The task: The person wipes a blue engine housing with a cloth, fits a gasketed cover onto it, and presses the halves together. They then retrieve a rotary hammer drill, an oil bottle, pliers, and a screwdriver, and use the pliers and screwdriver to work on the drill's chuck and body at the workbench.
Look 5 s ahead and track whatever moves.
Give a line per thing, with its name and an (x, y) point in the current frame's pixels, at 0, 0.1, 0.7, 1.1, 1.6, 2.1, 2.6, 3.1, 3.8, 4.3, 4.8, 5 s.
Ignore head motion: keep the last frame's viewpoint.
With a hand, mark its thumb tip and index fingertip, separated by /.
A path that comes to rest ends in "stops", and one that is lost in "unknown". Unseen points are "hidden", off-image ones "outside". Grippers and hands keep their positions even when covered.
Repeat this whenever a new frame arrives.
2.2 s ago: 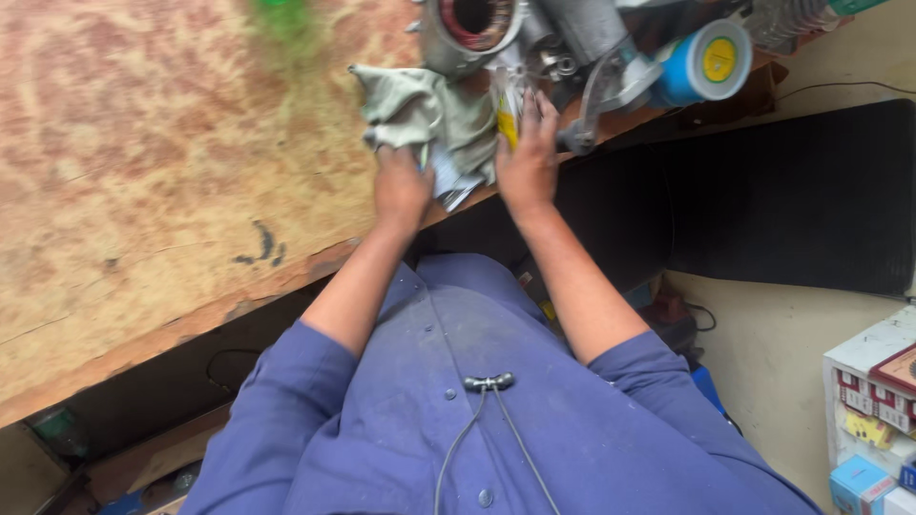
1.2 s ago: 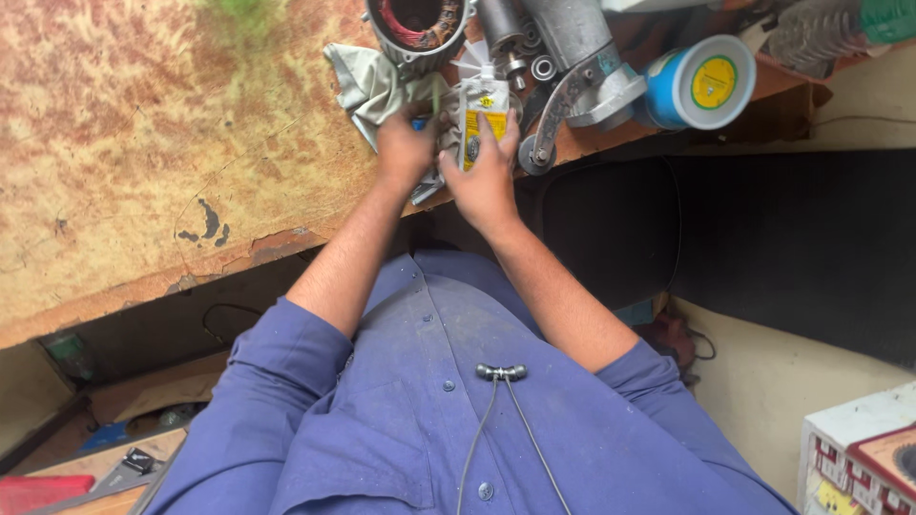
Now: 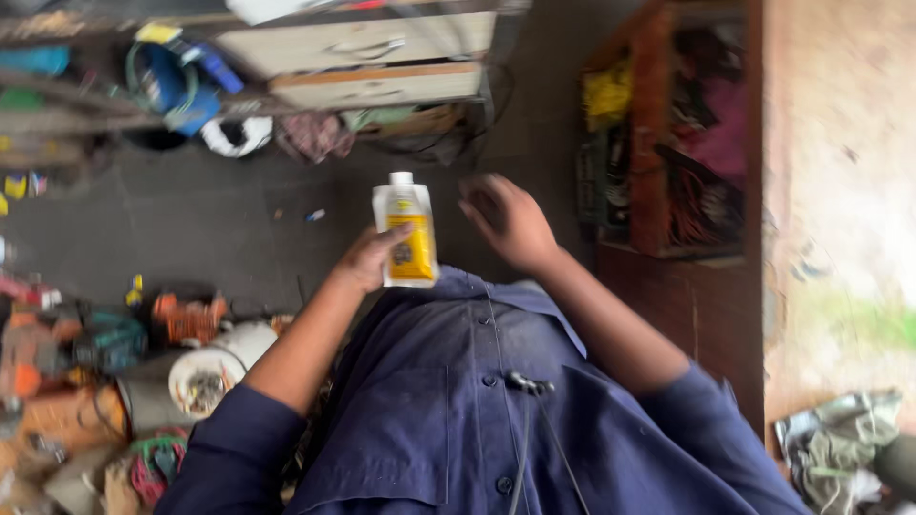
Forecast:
yellow and white grease pouch: (406, 235) (370, 240) (289, 215) (288, 71) (303, 55) (285, 55) hidden hidden hidden hidden hidden hidden
wooden drawer with metal handle: (375, 87) (375, 87) (368, 70) (381, 96) (399, 97) (409, 127) (392, 132) (411, 105) (411, 105) hidden hidden hidden
left hand: (425, 216)/(437, 211) (379, 223)/(391, 213) (294, 195)/(284, 188) (277, 92)/(270, 65) (310, 70)/(306, 45) (278, 71)/(292, 48) (220, 145)/(238, 117) (414, 163)/(455, 119) (704, 191)/(704, 181) unknown
right hand: (463, 209)/(467, 186) (416, 183)/(421, 151) (364, 103)/(362, 47) (362, 134)/(366, 109) (325, 113)/(337, 74) (311, 115)/(405, 84) (320, 55)/(374, 19) (480, 113)/(422, 86) (859, 405)/(841, 348) (755, 426)/(747, 399) (793, 345)/(786, 342) (878, 316)/(851, 298)

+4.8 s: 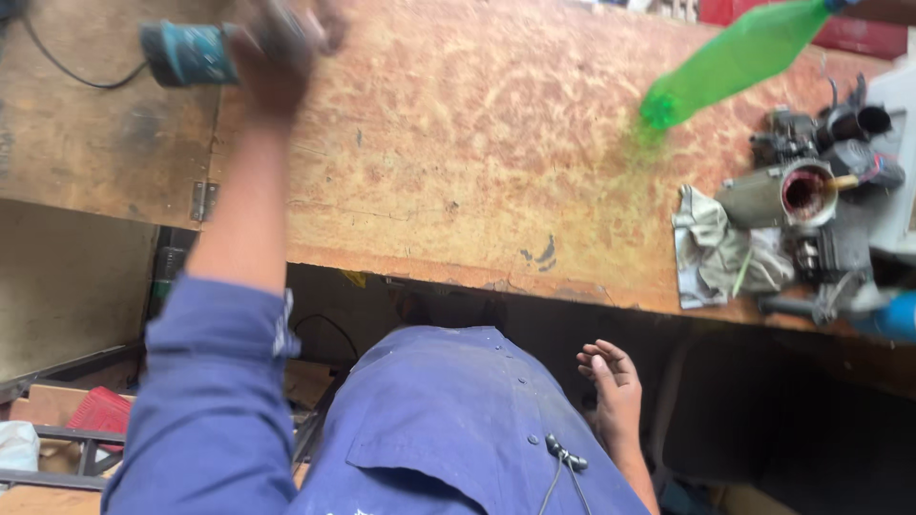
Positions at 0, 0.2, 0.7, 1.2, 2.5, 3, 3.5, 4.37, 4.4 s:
teal rotary hammer drill with chisel: hidden (321, 131) (434, 207) (457, 217) (477, 220) (424, 199) (471, 196) (523, 201) (524, 200)
steel-handled hammer: hidden hidden hidden hidden hidden (492, 418) outside outside outside
right hand: (595, 352)/(595, 335) (584, 316)/(566, 299) (571, 344)/(567, 324) (583, 339)/(576, 340) (468, 272)/(478, 270) (461, 478)/(465, 481) outside outside/(501, 505) (507, 510)/(492, 499)

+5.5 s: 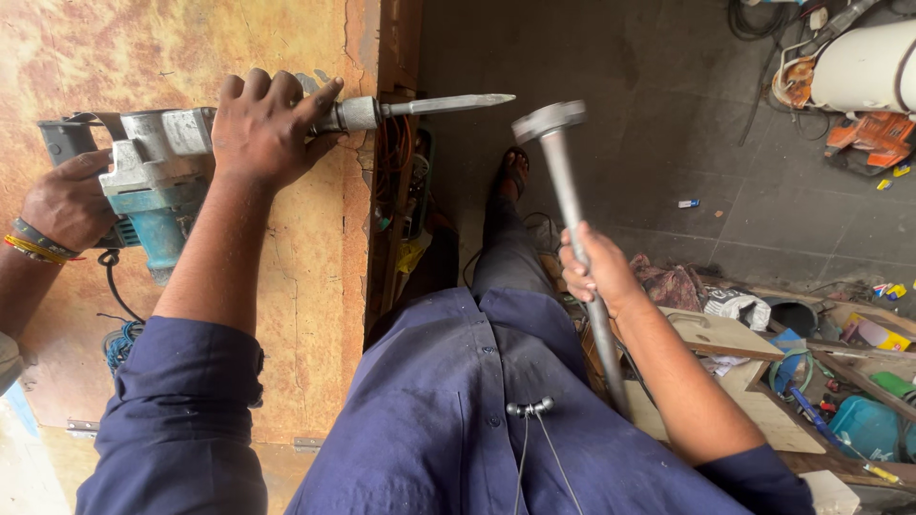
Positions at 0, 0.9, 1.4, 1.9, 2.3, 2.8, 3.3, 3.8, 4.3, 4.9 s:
teal rotary hammer drill with chisel: (179, 150) (181, 145) (178, 143) (173, 145) (165, 146) (152, 127) (164, 131) (142, 142) (128, 141) (225, 164)
steel-handled hammer: (575, 229) (591, 198) (673, 163) (691, 210) (550, 248) (425, 169) hidden hidden hidden hidden
left hand: (351, 135)/(354, 64) (360, 115)/(354, 37) (358, 112)/(349, 36) (358, 111)/(344, 44) (340, 102)/(326, 23) (330, 64)/outside (333, 94)/(337, 24) (417, 123)/(325, 29) (335, 99)/(301, 49) outside
right hand: (578, 211)/(558, 233) (594, 175)/(568, 199) (700, 147)/(655, 169) (662, 211)/(677, 203) (553, 252)/(560, 227) (358, 235)/(347, 212) (466, 217)/(459, 208) (419, 125)/(415, 72) (462, 117)/(470, 99) unknown

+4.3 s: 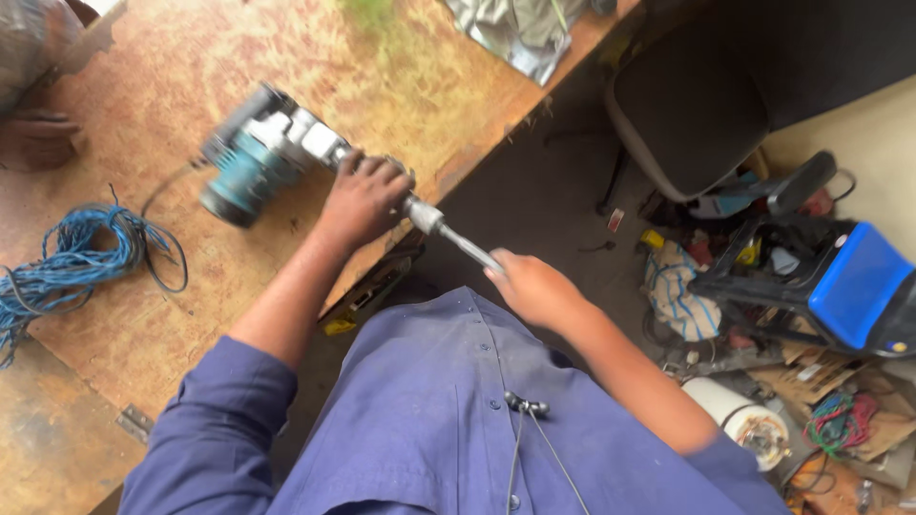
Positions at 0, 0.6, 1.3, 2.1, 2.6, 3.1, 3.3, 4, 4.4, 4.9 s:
teal rotary hammer drill with chisel: (293, 143) (374, 209) (563, 459) outside outside outside outside outside outside outside
left hand: (417, 208)/(422, 174) (467, 173)/(446, 156) (579, 456)/(581, 467) outside outside outside outside outside outside outside
right hand: (481, 269)/(488, 262) (569, 86)/(570, 75) (338, 343)/(278, 328) (591, 416)/(577, 407) outside outside outside outside outside outside

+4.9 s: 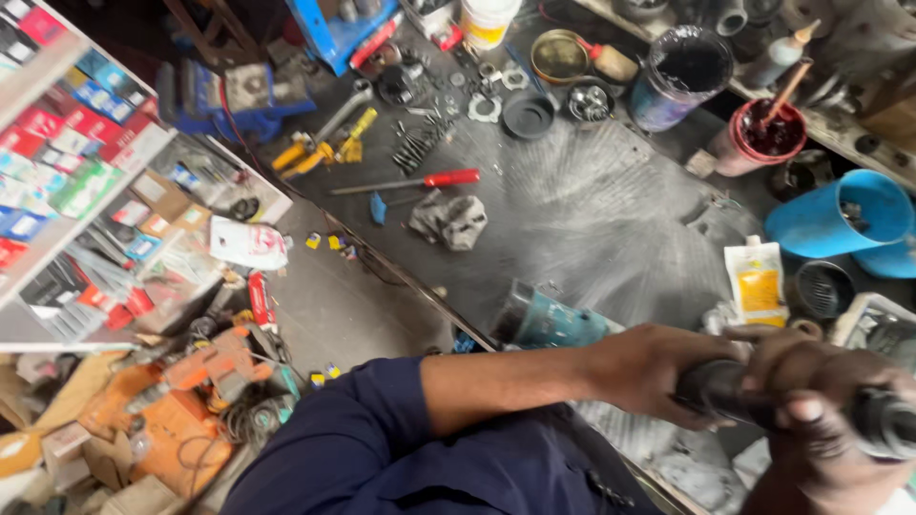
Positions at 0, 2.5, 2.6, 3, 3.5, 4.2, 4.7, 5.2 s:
teal rotary hammer drill with chisel: (687, 383) hidden hidden (639, 385) (693, 373) (697, 374) (656, 368) (662, 367)
left hand: (711, 432)/(745, 369) (347, 199)/(356, 189) (356, 208)/(370, 193) (520, 257)/(537, 234) (739, 419)/(731, 354) (711, 378)/(710, 312) (669, 370)/(667, 315) (673, 370)/(677, 304)

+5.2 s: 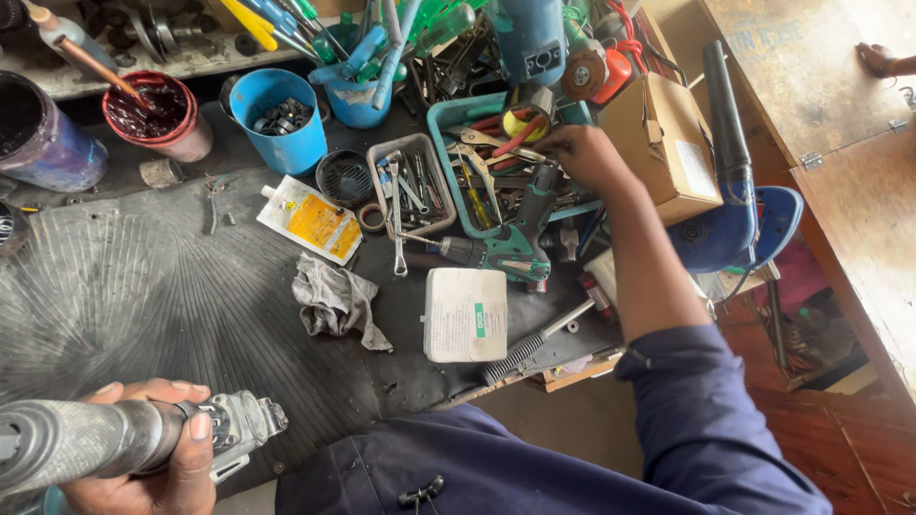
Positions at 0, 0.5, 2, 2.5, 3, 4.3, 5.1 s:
teal rotary hammer drill with chisel: (172, 433) (171, 444) (149, 441) (169, 436) outside (423, 509) (450, 452)
red-handled pliers: (527, 137) (523, 96) (594, 91) (233, 269) outside hidden hidden
black tape roll with yellow core: (524, 123) (463, 64) (438, 71) (438, 71) (438, 71) hidden hidden
left hand: (197, 413)/(99, 386) (199, 423)/(105, 402) (208, 416)/(134, 392) (107, 315)/(206, 286) outside unknown
right hand: (558, 155)/(538, 144) (535, 143)/(531, 125) (654, 69)/(636, 64) (312, 271)/(295, 278) (12, 513)/(59, 328) (119, 510)/(137, 452) (149, 488)/(167, 408)

